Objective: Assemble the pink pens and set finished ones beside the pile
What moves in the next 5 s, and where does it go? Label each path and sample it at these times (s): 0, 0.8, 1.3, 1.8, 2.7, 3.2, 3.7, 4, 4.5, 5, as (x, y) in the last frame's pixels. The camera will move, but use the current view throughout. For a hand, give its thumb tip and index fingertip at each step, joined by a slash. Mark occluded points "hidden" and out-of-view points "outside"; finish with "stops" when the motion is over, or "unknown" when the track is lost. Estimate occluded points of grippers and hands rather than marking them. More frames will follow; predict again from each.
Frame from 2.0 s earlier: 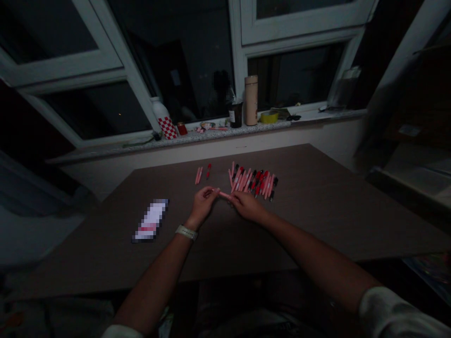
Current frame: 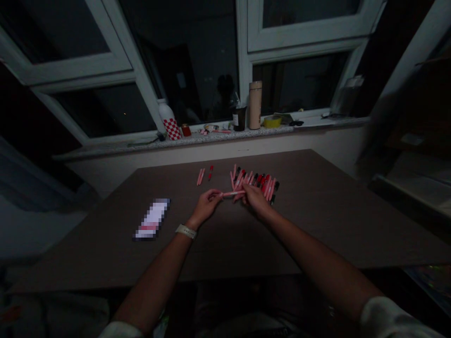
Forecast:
pink pen: (233, 193) (234, 191) (233, 192) (207, 180) (205, 179) stops
pink pen barrel: (232, 179) (232, 179) (232, 179) (232, 179) (232, 179) (232, 179) (232, 179) (231, 179) (232, 180) (247, 190)
left hand: (225, 195)/(223, 195) (226, 197)/(227, 196) (224, 196)/(224, 196) (206, 186)/(208, 188) unknown
right hand: (242, 180)/(236, 191) (249, 176)/(239, 188) (248, 177)/(241, 187) (239, 185)/(236, 191) (236, 189)/(235, 194) (238, 188)/(240, 193) (237, 191)/(238, 194) (236, 193)/(236, 195) (234, 193)/(235, 196) (235, 190)/(238, 199)

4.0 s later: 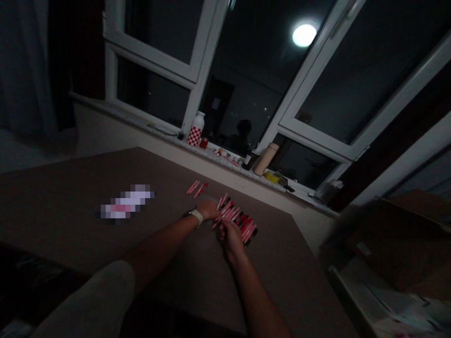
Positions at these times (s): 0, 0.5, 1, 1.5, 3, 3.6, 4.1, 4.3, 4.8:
pink pen barrel: (219, 204) (222, 206) (231, 221) stops
left hand: (223, 214)/(216, 213) (215, 211)/(211, 217) (213, 222)/(211, 222) (214, 221)/(211, 225) (212, 218)/(208, 226) (213, 223)/(213, 216) (211, 223)/(212, 217) (213, 221)/(212, 221) (213, 223)/(213, 216)

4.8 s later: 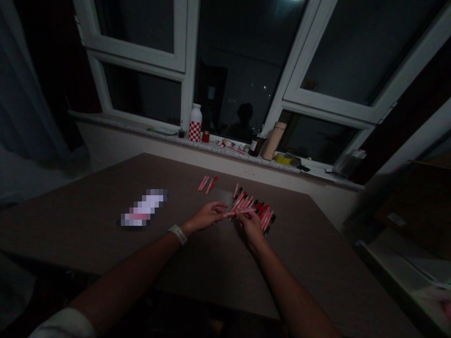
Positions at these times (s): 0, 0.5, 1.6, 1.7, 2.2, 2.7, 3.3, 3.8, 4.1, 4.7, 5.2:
pink pen barrel: (245, 211) (244, 211) (244, 211) (244, 211) (244, 212) (244, 211) (244, 211) (244, 211) (245, 210) (251, 209) (255, 210)
pink pen grip section: (228, 214) (228, 214) (227, 215) (227, 215) (229, 214) (228, 214) (229, 214) (228, 214) (228, 215) (224, 215) (219, 214)
left hand: (229, 216)/(227, 209) (230, 216)/(228, 209) (228, 209)/(227, 216) (228, 209)/(227, 217) (230, 214)/(228, 220) (229, 211)/(227, 220) (230, 213)/(228, 220) (229, 211)/(228, 220) (231, 217)/(230, 218) (227, 215)/(228, 217) (223, 213)/(228, 214)
right hand: (236, 210)/(237, 212) (236, 209)/(237, 213) (235, 209)/(237, 212) (236, 209)/(237, 213) (236, 209)/(237, 212) (235, 209)/(237, 213) (235, 210)/(237, 214) (236, 209)/(238, 213) (237, 208)/(237, 213) (241, 206)/(243, 208) (246, 206)/(248, 208)

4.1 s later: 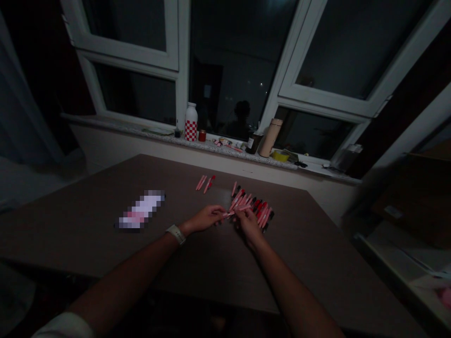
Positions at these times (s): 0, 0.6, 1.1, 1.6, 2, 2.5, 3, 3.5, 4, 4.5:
pink pen barrel: (243, 208) (249, 207) (253, 208) (254, 207) (254, 207) (254, 207) (253, 207) (253, 208) (249, 209) (254, 208)
left hand: (229, 215)/(228, 217) (225, 213)/(226, 215) (222, 212)/(227, 213) (219, 213)/(220, 215) (214, 212)/(217, 212) (212, 211)/(214, 211) (212, 212)/(214, 211) (212, 210)/(215, 209) (225, 219)/(224, 217) (220, 207)/(220, 208)
right hand: (235, 207)/(235, 212) (239, 205)/(241, 206) (244, 205)/(246, 207) (246, 204)/(247, 207) (245, 204)/(248, 208) (245, 205)/(247, 207) (245, 204)/(248, 207) (244, 205)/(247, 207) (240, 204)/(242, 208) (245, 203)/(247, 206)

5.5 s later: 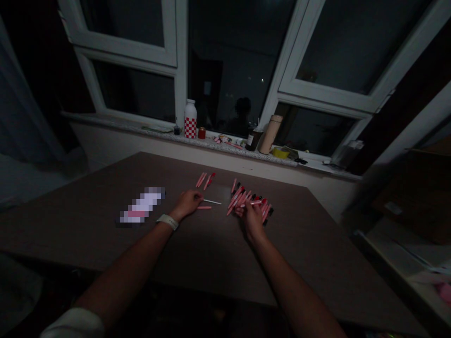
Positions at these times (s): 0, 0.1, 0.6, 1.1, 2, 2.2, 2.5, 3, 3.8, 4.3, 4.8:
pink pen barrel: (252, 203) (252, 203) (248, 203) (230, 216) (230, 215) (230, 215) (230, 214) (230, 218) (229, 214) (231, 210) (232, 209)
pink pen grip section: (204, 207) (204, 207) (212, 211) (220, 215) (219, 214) (218, 214) (216, 215) (216, 215) (216, 214) (216, 210) (219, 201)
left hand: (203, 198)/(203, 199) (203, 199)/(203, 200) (216, 199)/(215, 200) (224, 223)/(223, 215) (221, 218)/(221, 216) (219, 216)/(220, 216) (218, 215)/(221, 216) (212, 202)/(216, 203) (217, 215)/(217, 214) (219, 210)/(217, 210) (220, 201)/(223, 201)
right hand: (245, 198)/(245, 202) (245, 198)/(245, 202) (239, 200)/(240, 203) (228, 209)/(231, 210) (226, 211)/(229, 212) (227, 210)/(231, 212) (228, 215)/(229, 216) (225, 219)/(225, 217) (225, 217)/(227, 214) (227, 211)/(230, 208) (228, 209)/(232, 205)

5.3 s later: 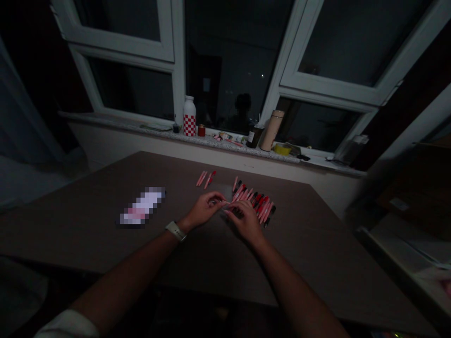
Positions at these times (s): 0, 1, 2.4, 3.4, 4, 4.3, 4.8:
pink pen barrel: (231, 209) (223, 224) stops
left hand: (226, 202)/(225, 201) (222, 211)/(226, 208) (222, 203)/(228, 203) (225, 201)/(223, 200) (224, 201)/(221, 200) (226, 203)/(222, 202) (228, 206)/(226, 202)
right hand: (226, 212)/(227, 209) (234, 204)/(230, 207) (232, 208)/(228, 208) (231, 208)/(227, 212) (232, 208)/(227, 210) (232, 205)/(228, 214) (229, 208)/(227, 220)

